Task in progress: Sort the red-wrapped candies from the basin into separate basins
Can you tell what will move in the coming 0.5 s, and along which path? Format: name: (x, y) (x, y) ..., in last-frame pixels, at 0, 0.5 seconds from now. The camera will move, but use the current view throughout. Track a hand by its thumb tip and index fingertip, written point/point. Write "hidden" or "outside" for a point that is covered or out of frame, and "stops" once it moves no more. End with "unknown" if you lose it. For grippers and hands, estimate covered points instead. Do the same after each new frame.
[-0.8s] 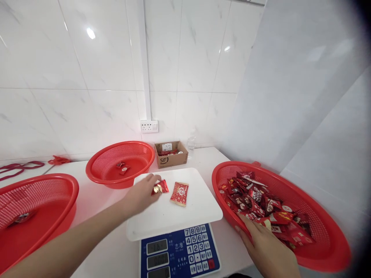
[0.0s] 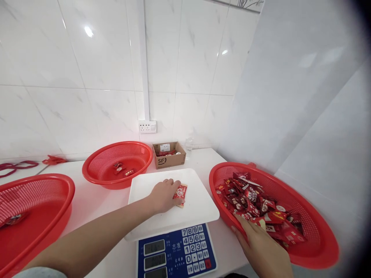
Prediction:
flat red candy packet with white print: (180, 195) (165, 174)
left hand: (183, 200)/(181, 187) (160, 177)/(165, 174)

